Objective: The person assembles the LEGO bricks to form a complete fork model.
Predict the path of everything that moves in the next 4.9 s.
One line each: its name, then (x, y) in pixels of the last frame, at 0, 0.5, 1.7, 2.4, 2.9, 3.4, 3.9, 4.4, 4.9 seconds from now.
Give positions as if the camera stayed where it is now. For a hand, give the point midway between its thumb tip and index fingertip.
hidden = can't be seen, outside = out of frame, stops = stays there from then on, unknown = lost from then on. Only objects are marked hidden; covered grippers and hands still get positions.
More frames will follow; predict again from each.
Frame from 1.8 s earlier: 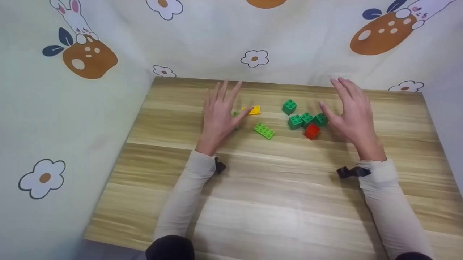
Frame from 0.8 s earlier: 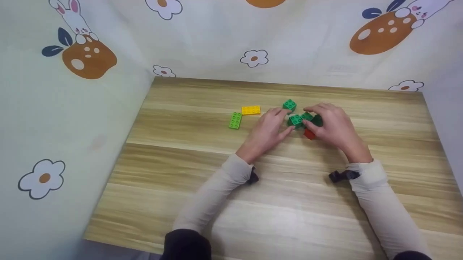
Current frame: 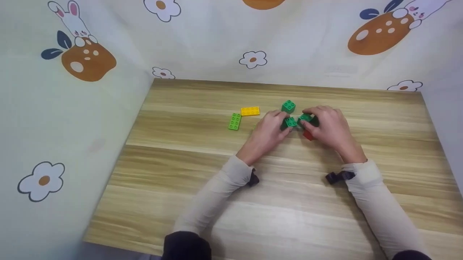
green square brick: (290, 123) (283, 136) (286, 140) (286, 143) stops
green square brick: (305, 119) (305, 121) (294, 129) (290, 134) stops
left hand: (287, 126) (281, 138) (282, 140) stops
right hand: (300, 120) (301, 118) (293, 128) (287, 133) (285, 135) stops

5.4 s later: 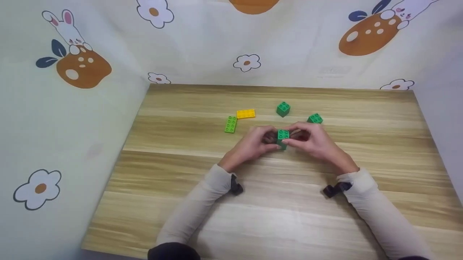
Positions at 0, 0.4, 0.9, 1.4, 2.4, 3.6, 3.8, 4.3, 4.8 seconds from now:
green square brick: (282, 145) (282, 145) (282, 146) (282, 146) (283, 141) (264, 119) stops
green square brick: (283, 136) (283, 136) (283, 136) (283, 136) (284, 132) (265, 111) stops
left hand: (277, 144) (278, 144) (278, 144) (278, 144) (262, 133) (234, 124) (234, 123) (232, 124) (232, 128)
right hand: (280, 139) (281, 140) (280, 140) (281, 141) (282, 137) (263, 113) (261, 111) (262, 114) (259, 134)

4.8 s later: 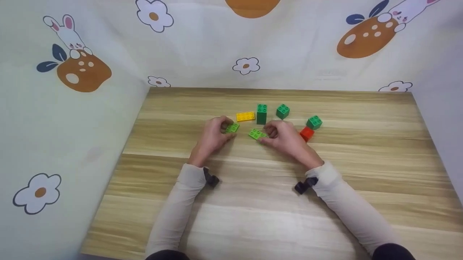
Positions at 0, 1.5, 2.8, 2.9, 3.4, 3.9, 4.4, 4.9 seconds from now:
lime green flat plate: (231, 129) (254, 142) (258, 145) stops
lime green flat plate: (258, 135) (277, 146) stops
left hand: (231, 131) (255, 144) (258, 147) (259, 147) (255, 147) (250, 146) stops
right hand: (258, 137) (277, 150) (293, 130) (299, 126) (313, 119) (313, 124) (313, 123) (314, 117)

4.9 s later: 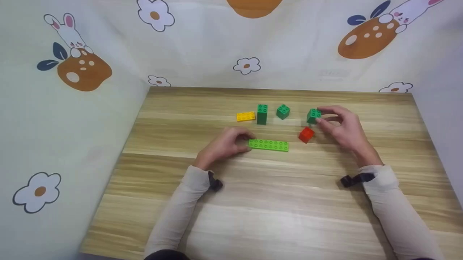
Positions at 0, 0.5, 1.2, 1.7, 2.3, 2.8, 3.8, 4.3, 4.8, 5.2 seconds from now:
green square brick: (314, 116) (305, 118) (295, 126) (290, 133) (287, 140) (286, 141) stops
right hand: (314, 117) (305, 119) (294, 128) (290, 135) (286, 143) (284, 144) stops

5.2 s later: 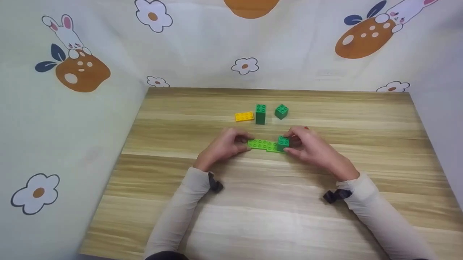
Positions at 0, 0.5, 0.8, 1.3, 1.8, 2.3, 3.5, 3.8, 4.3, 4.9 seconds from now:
right hand: (282, 147) (280, 148) (280, 150) (282, 149) (278, 147) (277, 145) (277, 147) (277, 147) (277, 147) (285, 133)

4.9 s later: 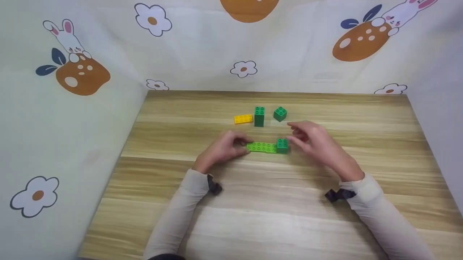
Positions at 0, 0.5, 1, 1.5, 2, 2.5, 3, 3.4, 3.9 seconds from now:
red square brick: (304, 133) (304, 133) (303, 136) (298, 131) (291, 125) (276, 127) (269, 135) (267, 140) (268, 144)
right hand: (284, 135) (298, 136) (298, 138) (296, 133) (288, 127) (274, 129) (266, 137) (264, 142) (263, 146)

